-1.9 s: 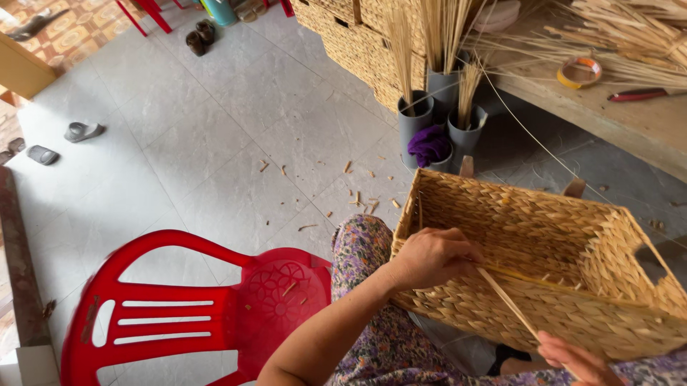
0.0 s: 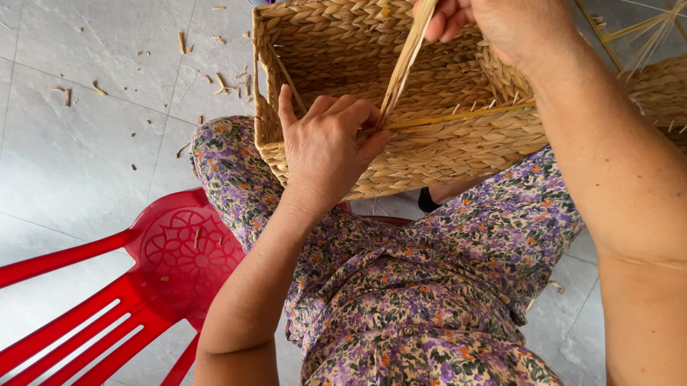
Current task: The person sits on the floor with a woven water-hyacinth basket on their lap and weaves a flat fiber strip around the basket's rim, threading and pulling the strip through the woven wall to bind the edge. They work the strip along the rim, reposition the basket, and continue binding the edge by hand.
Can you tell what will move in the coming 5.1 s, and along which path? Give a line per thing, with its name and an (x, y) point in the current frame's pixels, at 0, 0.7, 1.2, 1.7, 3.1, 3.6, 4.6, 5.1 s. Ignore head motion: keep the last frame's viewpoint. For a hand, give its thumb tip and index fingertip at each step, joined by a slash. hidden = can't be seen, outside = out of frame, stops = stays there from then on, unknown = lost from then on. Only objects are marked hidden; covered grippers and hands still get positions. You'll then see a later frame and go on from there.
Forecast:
rectangular woven basket: (413, 91) (423, 105) (420, 95) (426, 86) (427, 82) (444, 73) (432, 76) (434, 71)
flat tan fiber strip: (408, 56) (385, 67) (386, 60) (419, 195) outside outside (394, 11) (404, 9)
left hand: (387, 133)/(371, 126) (379, 140)/(367, 121) (370, 120)/(364, 121) (378, 117)/(371, 116) (386, 135)/(387, 122) (387, 116)/(383, 105) (383, 129)/(372, 107) (379, 127)/(367, 102)

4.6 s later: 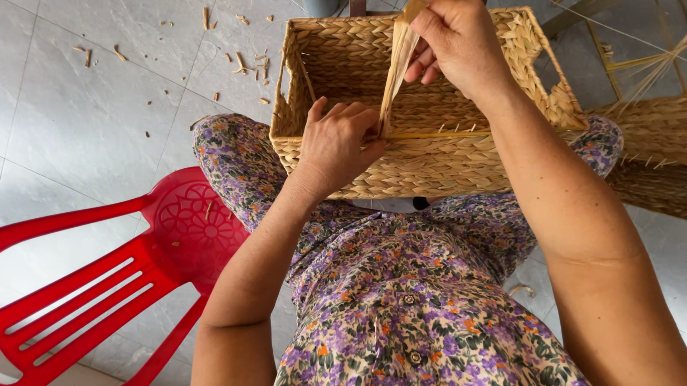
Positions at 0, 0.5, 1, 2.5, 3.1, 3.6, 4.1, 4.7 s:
flat tan fiber strip: (399, 54) (407, 55) (388, 59) (521, 201) (421, 1) (381, 2) (428, 21) (433, 48)
left hand: (380, 144)/(373, 125) (376, 143)/(369, 124) (381, 133)/(371, 124) (388, 139)/(391, 125) (398, 126)/(390, 121) (389, 129)/(385, 121) (396, 131)/(389, 125) (400, 145)/(380, 137)
right hand: (415, 6)/(404, 27) (420, 3)/(409, 27) (392, 43)/(388, 64) (482, 193)/(468, 179) (400, 8)/outside outside outside outside/(442, 12)

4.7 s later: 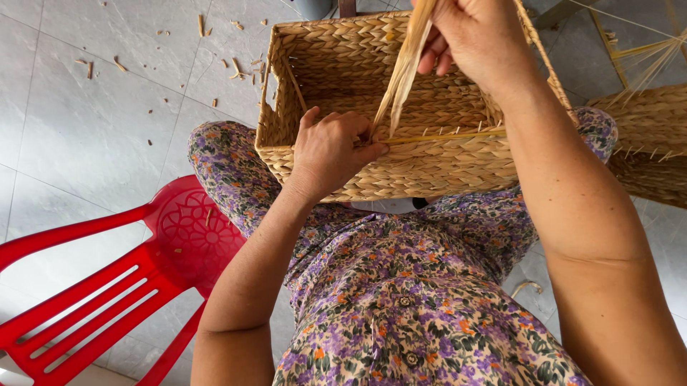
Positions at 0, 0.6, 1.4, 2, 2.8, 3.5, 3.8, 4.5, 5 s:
flat tan fiber strip: (410, 54) (400, 60) (368, 87) (444, 239) (419, 214) (389, 10) (402, 50) (402, 61) (385, 92)
left hand: (384, 151)/(364, 143) (384, 152)/(364, 135) (369, 130)/(363, 130) (376, 127)/(363, 131) (374, 142)/(377, 135) (381, 135)/(373, 126) (380, 145)/(374, 137) stops
right hand: outside/(417, 17) outside/(400, 28) (411, 120)/(414, 94) (486, 209)/(463, 194) (414, 222)/(405, 212) outside (420, 7)/(422, 2) (414, 7)/(403, 31) (390, 65)/(388, 81)

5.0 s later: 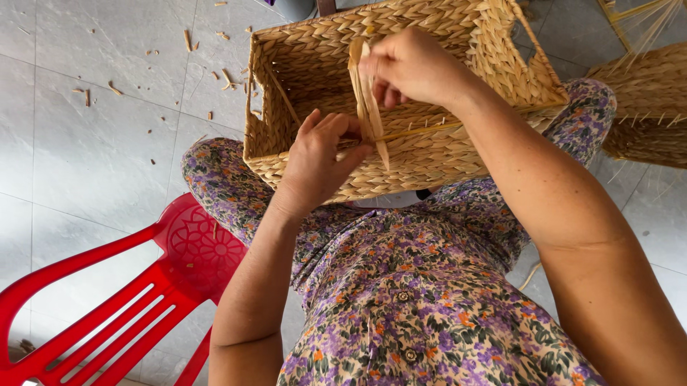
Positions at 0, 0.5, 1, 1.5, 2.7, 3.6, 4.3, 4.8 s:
rectangular woven basket: (403, 109) (397, 94) (395, 96) (395, 97) (399, 101) stops
flat tan fiber strip: (365, 91) (366, 102) (435, 219) (475, 159) (389, 60) (390, 99) (426, 256) (481, 127)
left hand: (366, 146)/(359, 133) (368, 133)/(358, 133) (371, 129)/(358, 136) (370, 148)/(373, 136) (376, 147)/(363, 132) (380, 134)/(372, 129) (384, 132)/(369, 133) (381, 145)/(383, 137)
right hand: (367, 62)/(368, 78) (377, 167)/(383, 161) (404, 167)/(375, 159) (449, 157)/(430, 151) (397, 11)/(384, 33) (411, 108)/(416, 92) (417, 181)/(399, 167) (453, 131)/(444, 130)

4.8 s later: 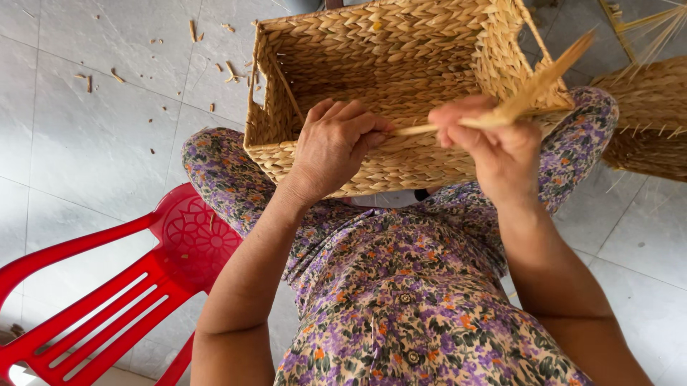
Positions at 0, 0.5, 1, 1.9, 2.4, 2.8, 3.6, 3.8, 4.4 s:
flat tan fiber strip: (488, 120) (417, 58) (426, 45) (398, 68) (399, 73) (398, 78) (401, 70) (399, 71) (395, 78)
left hand: (384, 137)/(386, 128) (381, 137)/(373, 129) (382, 136)/(374, 128) (377, 142)/(371, 121) (375, 144)/(368, 121) (373, 145)/(366, 122) (374, 145)/(370, 124) (375, 146)/(373, 128) (376, 147)/(377, 129)
right hand: (459, 122)/(450, 122) outside outside (396, 33)/(387, 55) (404, 35)/(393, 57) (400, 40)/(392, 63) (402, 33)/(392, 59) (396, 45)/(390, 64) (382, 86)/(385, 83)

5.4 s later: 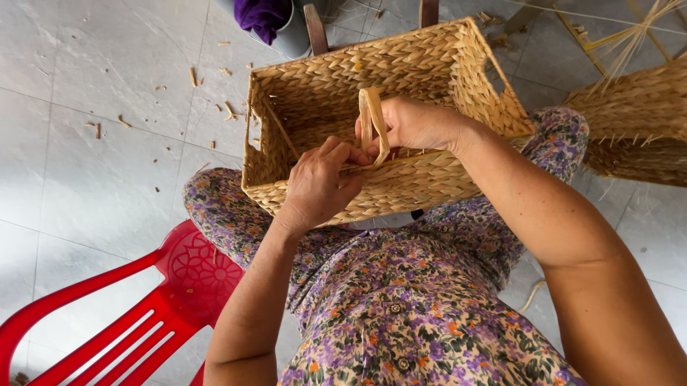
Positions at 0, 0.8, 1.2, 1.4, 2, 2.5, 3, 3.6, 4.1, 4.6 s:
rectangular woven basket: (386, 123) (376, 118) (375, 121) (373, 120) (367, 120) (370, 119) (371, 129) (370, 131) (372, 135) (373, 136)
flat tan fiber strip: (374, 120) (384, 122) (381, 128) (377, 125) (369, 123) (373, 123) (375, 130) (356, 128) stops
left hand: (360, 180)/(360, 163) (379, 146)/(370, 148) (376, 141)/(372, 145) (374, 143)/(368, 147) (371, 141)/(367, 143) (370, 143)/(364, 141) (362, 172)/(365, 158) (362, 172)/(356, 163) (365, 177)/(359, 165) (366, 178)/(357, 171)
right hand: (363, 157)/(358, 141) (376, 167)/(382, 152) (369, 167)/(378, 156) (368, 166)/(378, 160) (361, 164)/(370, 162) (373, 164)/(376, 152) (392, 140)/(389, 119) (368, 142)/(355, 108) (361, 141)/(349, 108) (359, 141)/(349, 108)

